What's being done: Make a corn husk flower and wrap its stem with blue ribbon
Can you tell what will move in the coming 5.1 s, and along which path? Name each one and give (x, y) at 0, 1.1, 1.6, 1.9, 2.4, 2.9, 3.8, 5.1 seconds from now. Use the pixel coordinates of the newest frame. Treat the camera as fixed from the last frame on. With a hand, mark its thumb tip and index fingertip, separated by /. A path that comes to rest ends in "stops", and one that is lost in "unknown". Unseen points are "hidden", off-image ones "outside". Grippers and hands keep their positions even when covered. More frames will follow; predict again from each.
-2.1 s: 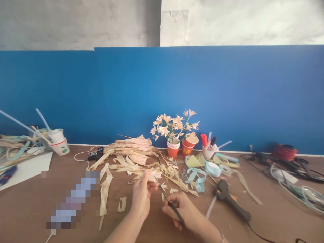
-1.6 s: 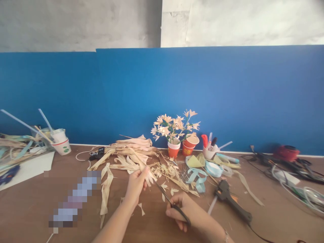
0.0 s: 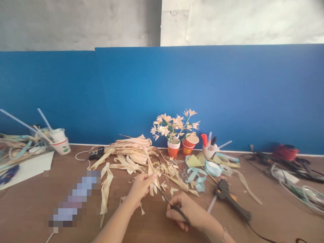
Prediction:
black-handled scissors: (170, 202) (169, 201) (170, 200) (170, 200) (169, 200) (169, 200) (174, 188) (185, 182)
long corn husk strip: (151, 171) (142, 172) (144, 174) (144, 174) (144, 174) (144, 174) (133, 172) (133, 172)
left hand: (157, 173)/(153, 183) (152, 170)/(150, 180) (154, 172)/(153, 184) (155, 173)/(153, 185) (154, 173)/(152, 187) (155, 173)/(156, 183) (174, 191)/(176, 185) (159, 196)/(163, 198)
right hand: (167, 215)/(171, 220) (162, 212)/(167, 215) (164, 209)/(169, 216) (165, 209)/(170, 217) (165, 209)/(167, 215) (164, 210)/(168, 215) (178, 195)/(173, 185) (170, 193)/(165, 195)

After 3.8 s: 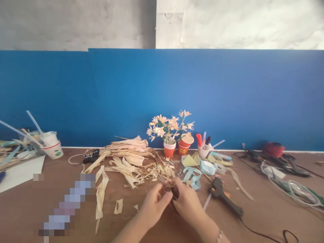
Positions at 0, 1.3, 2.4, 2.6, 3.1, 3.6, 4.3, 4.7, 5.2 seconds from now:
black-handled scissors: (170, 188) (181, 182) stops
small corn husk petal: hidden (161, 194) (165, 187) (164, 190) stops
left hand: (170, 191)/(172, 185) (156, 198)/(160, 199) (157, 192)/(163, 184) (161, 190)/(166, 191) (161, 190)/(162, 193) (160, 192)/(162, 197) (159, 190)/(162, 194) stops
right hand: (174, 196)/(169, 185) (167, 194)/(161, 196) (168, 185)/(170, 194) (166, 187)/(169, 197) (169, 190)/(166, 191) (169, 192)/(167, 195) (169, 192)/(166, 193) (170, 194)/(166, 195) (169, 192)/(163, 190)

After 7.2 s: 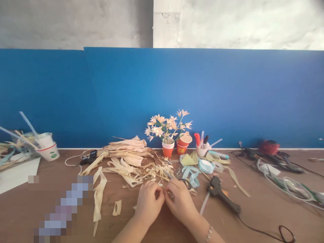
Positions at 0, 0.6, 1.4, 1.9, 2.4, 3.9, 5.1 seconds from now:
left hand: (159, 192)/(161, 197) (159, 189)/(162, 194) (152, 193)/(156, 192) (155, 191)/(160, 191) (157, 192)/(163, 191) (161, 191)/(164, 196) (159, 192)/(161, 197)
right hand: (168, 191)/(167, 195) (168, 189)/(167, 193) (171, 190)/(170, 195) (171, 189)/(169, 194) (173, 198)/(170, 197) (172, 190)/(168, 191) (167, 192)/(167, 198)

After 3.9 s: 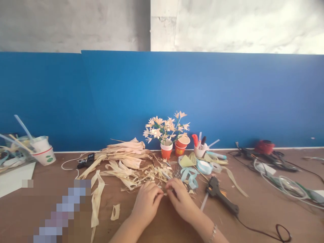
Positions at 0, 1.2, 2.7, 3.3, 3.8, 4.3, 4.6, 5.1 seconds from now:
small corn husk petal: (165, 193) (162, 192) (159, 195) hidden hidden hidden hidden hidden
small corn husk petal: hidden hidden hidden (164, 194) (162, 190) (162, 189) (161, 188) hidden
left hand: (160, 194)/(163, 198) (158, 194)/(160, 200) (154, 196)/(156, 197) (159, 194)/(165, 197) (158, 193)/(160, 197) (156, 191)/(158, 197) (156, 189)/(157, 194) (145, 179)/(147, 182)
right hand: (171, 192)/(167, 193) (166, 194)/(166, 200) (175, 190)/(172, 193) (163, 193)/(165, 199) (167, 193)/(165, 196) (168, 190)/(167, 195) (167, 190)/(165, 188) (166, 194)/(163, 198)

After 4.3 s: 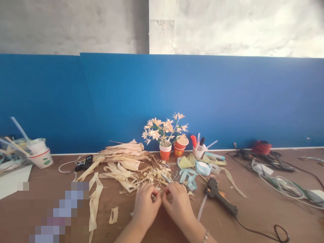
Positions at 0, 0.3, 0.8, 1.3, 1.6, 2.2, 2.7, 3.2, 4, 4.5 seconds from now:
small corn husk petal: hidden hidden hidden hidden (159, 183) (162, 191) (162, 192) (161, 192) hidden hidden
left hand: (155, 193)/(157, 199) (155, 191)/(156, 196) (144, 180)/(146, 184) (150, 182)/(153, 184) (156, 183)/(158, 188) (157, 192)/(160, 196) (157, 192)/(159, 197) (157, 193)/(159, 197) (142, 177)/(142, 181) (143, 183)/(150, 180)
right hand: (167, 192)/(166, 196) (166, 192)/(164, 190) (165, 196)/(162, 200) (169, 192)/(164, 194) (171, 190)/(162, 178) (166, 192)/(163, 196) (168, 191)/(167, 196) (166, 193)/(166, 198) (166, 192)/(163, 198) (167, 176)/(167, 180)

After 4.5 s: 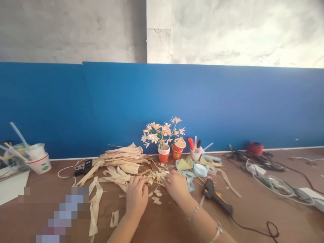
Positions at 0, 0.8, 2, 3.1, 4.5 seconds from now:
narrow corn husk piece: hidden (149, 174) (142, 171) (153, 190) (160, 192)
left hand: (142, 186)/(149, 184) (148, 179)/(151, 179) (128, 173)/(131, 175) (158, 187)/(155, 193) (157, 192)/(160, 197)
right hand: (166, 179)/(165, 183) (154, 178)/(152, 182) (147, 175)/(145, 178) (157, 193)/(151, 193) (160, 191)/(162, 195)

